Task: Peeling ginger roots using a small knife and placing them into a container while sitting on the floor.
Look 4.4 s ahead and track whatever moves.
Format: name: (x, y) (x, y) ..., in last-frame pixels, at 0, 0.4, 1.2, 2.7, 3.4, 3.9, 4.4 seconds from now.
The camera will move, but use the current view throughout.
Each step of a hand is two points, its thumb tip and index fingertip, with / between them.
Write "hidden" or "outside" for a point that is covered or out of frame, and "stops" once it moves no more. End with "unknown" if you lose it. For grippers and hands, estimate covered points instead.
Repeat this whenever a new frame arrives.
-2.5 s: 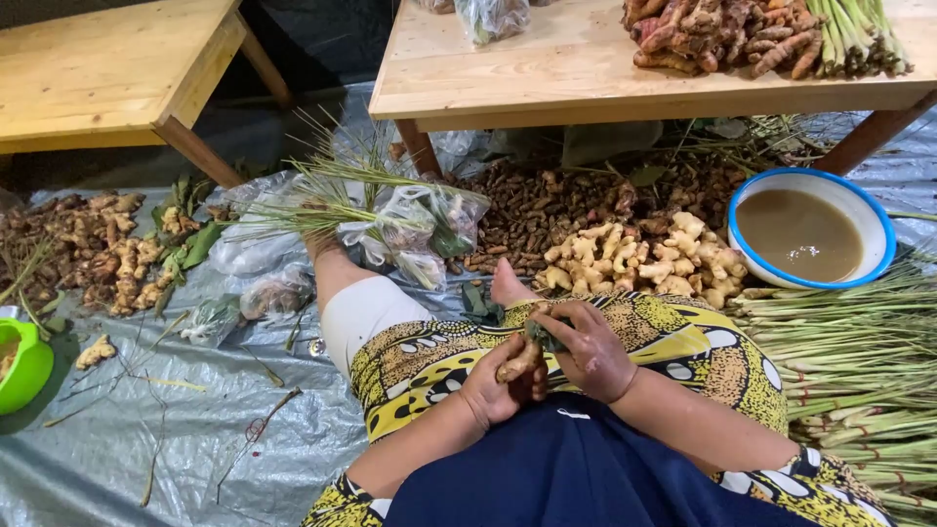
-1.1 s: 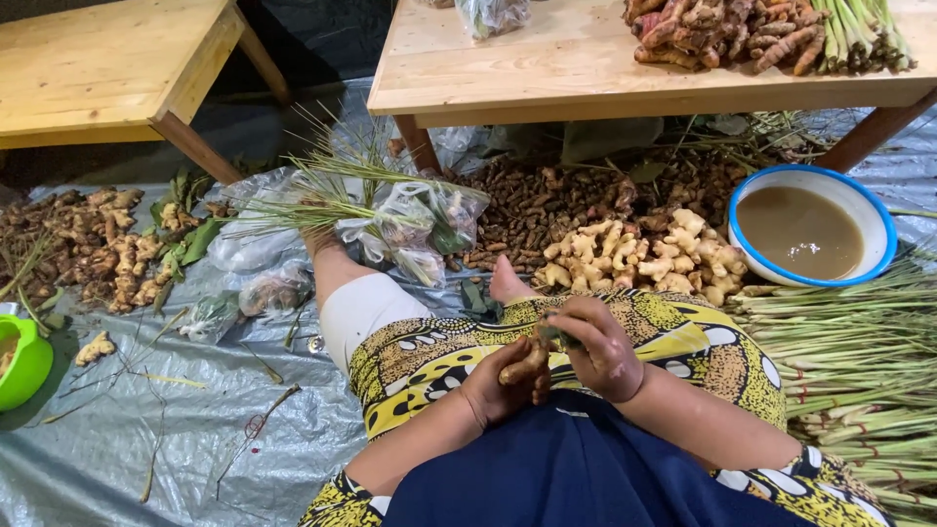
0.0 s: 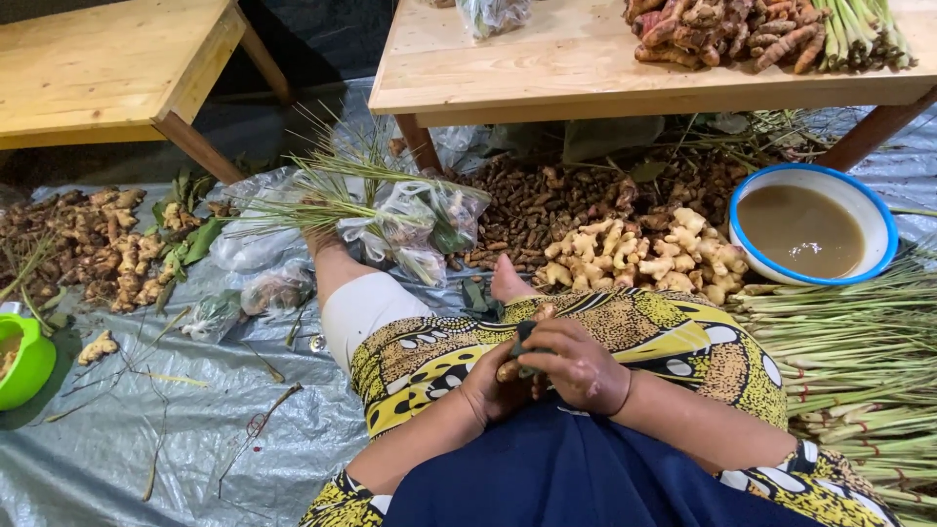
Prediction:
left hand: (516, 329)/(524, 353) (514, 325)/(510, 355) (516, 335)/(497, 362) stops
right hand: (548, 361)/(516, 358) (528, 379)/(516, 363) (531, 356)/(522, 343) (537, 350)/(523, 337) stops

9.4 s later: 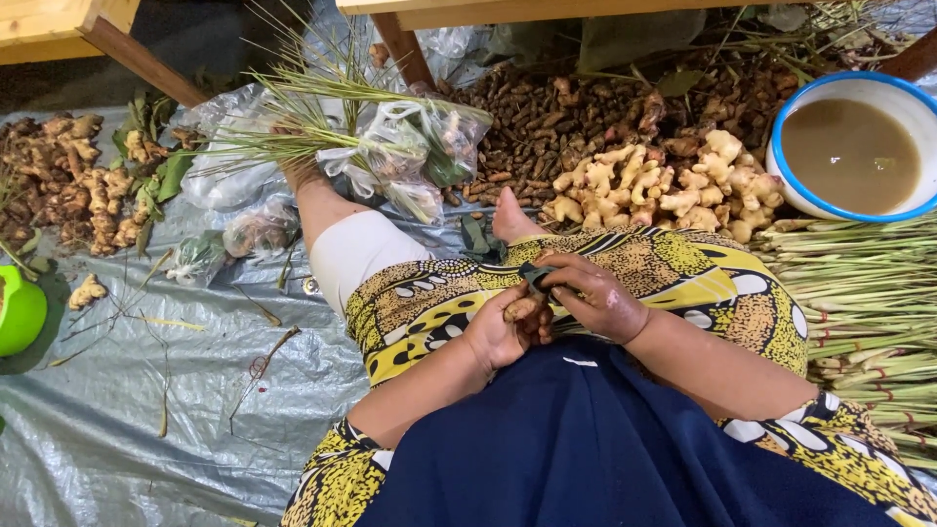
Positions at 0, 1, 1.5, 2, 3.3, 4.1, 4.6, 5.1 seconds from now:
knobby ginger root: (523, 307) (526, 305) (526, 304) (526, 304) (530, 303) (549, 305) (549, 322) (549, 323)
dark green scrubbing cloth: (536, 275) (538, 274) (539, 274) (539, 271) (548, 269) (601, 237) (559, 262) (573, 284)
left hand: (529, 275)/(516, 312) (530, 275)/(517, 312) (531, 275)/(514, 311) (531, 276)/(511, 312) (528, 276)/(506, 315) (542, 291)/(533, 308) (543, 312)/(553, 307) (546, 313)/(561, 298)
right hand: (552, 287)/(539, 284) (554, 284)/(540, 283) (554, 283)/(543, 281) (558, 281)/(547, 279) (565, 275)/(556, 278) (616, 246)/(603, 244) (572, 269)/(554, 253) (576, 286)/(574, 273)

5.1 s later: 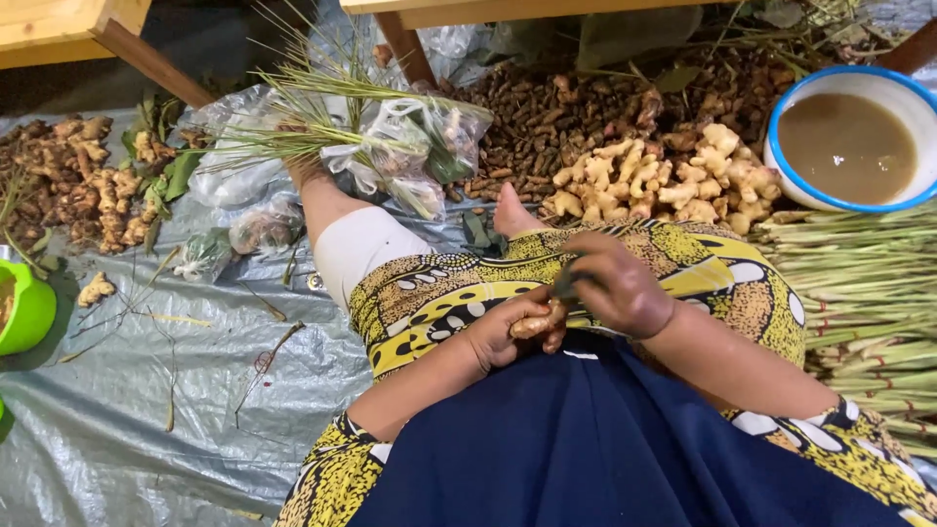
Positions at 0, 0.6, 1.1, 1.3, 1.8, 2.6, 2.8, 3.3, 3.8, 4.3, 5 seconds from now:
knobby ginger root: (546, 319) (561, 312) (553, 325) (557, 319) (544, 328) (551, 298) (555, 302) (567, 304) stops
dark green scrubbing cloth: (570, 280) (589, 251) (574, 263) (567, 268) (570, 266) (575, 263) (575, 273) (576, 266) (574, 271) stops
left hand: (543, 310)/(558, 295) (548, 320)/(569, 302) (551, 316)/(563, 302) (549, 318)/(569, 300) (549, 313)/(555, 306) (551, 313)/(561, 295) (557, 319)/(565, 316) (555, 292)/(563, 302) (558, 297)/(560, 283) (554, 300)/(556, 289) (555, 300)/(553, 277)
right hand: (573, 282)/(570, 269) (601, 246)/(586, 249) (565, 279)/(557, 269) (576, 258)/(564, 259) (553, 297)/(547, 280) (552, 274)/(545, 250) (550, 282)/(551, 251) (553, 291)/(555, 260) (556, 292)/(564, 252) (552, 294)/(553, 256) (549, 294)/(552, 259)

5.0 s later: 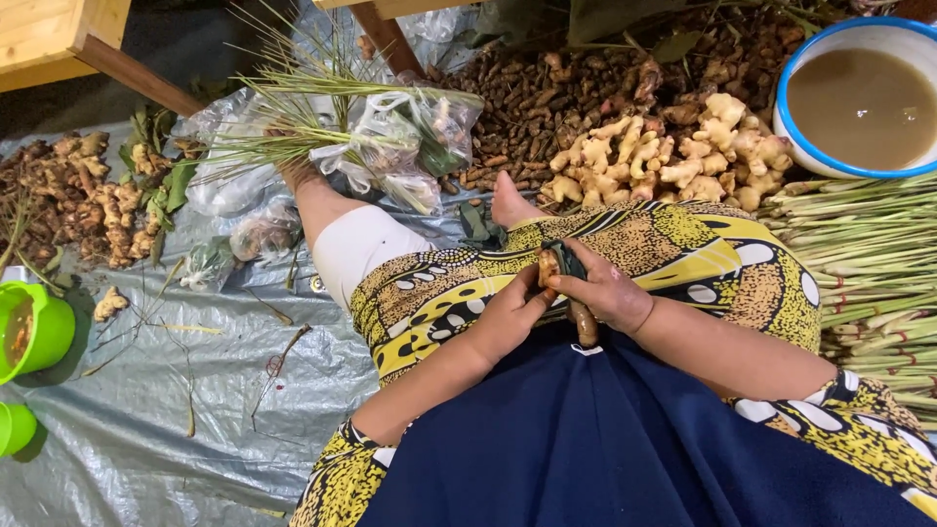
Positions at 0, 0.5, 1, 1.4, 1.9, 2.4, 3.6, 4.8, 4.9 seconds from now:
knobby ginger root: (568, 297) (569, 296) (568, 295) (569, 297) (570, 295) (570, 295) (572, 296) (574, 286) (579, 277)
dark green scrubbing cloth: (568, 261) (569, 260) (568, 257) (569, 258) (571, 256) (570, 256) (572, 256) (584, 247) (591, 249)
right hand: (549, 284)/(551, 247) (544, 288)/(552, 249) (553, 272)/(554, 245) (554, 275)/(554, 248) (552, 275)/(555, 247) (552, 275)/(554, 248) (556, 267)/(557, 243) (575, 252)/(568, 236) (587, 245)/(572, 231)

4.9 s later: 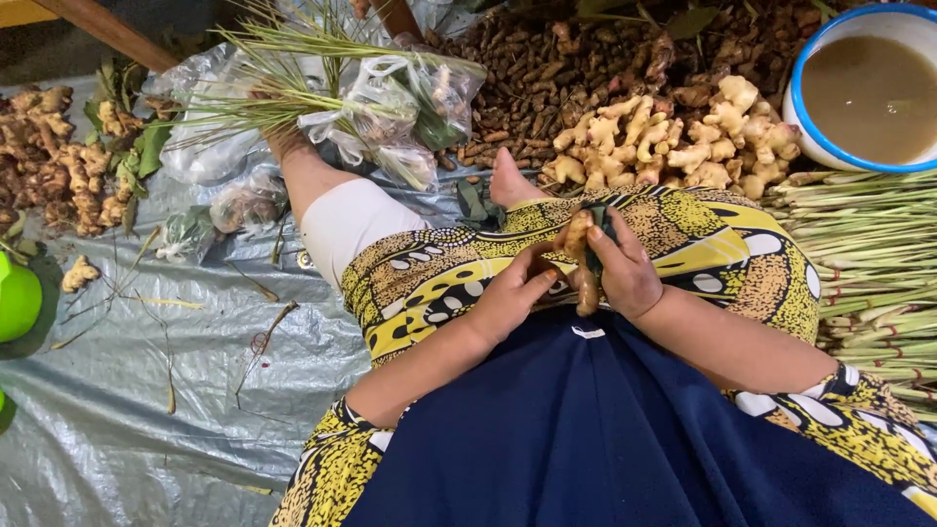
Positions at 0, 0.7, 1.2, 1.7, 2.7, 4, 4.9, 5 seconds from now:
knobby ginger root: (581, 262) (561, 257) (558, 290) (556, 282) (563, 291) (548, 281) (525, 265) (524, 270)
dark green scrubbing cloth: (596, 234) (596, 222) (569, 263) (616, 218) (581, 250) (568, 243) (608, 217) (556, 251)
left hand: (557, 274)/(556, 247) (554, 267)/(549, 255) (577, 323)/(583, 282) (568, 308)/(577, 276) (583, 317)/(582, 291) (567, 307)/(575, 270) (558, 269)/(572, 272) (563, 282)/(569, 279)
right hand: (592, 230)/(577, 215) (602, 216)/(587, 199) (551, 272)/(538, 242) (634, 221)/(609, 176) (576, 259)/(559, 237) (566, 228)/(550, 205) (605, 215)/(594, 189) (552, 268)/(530, 244)

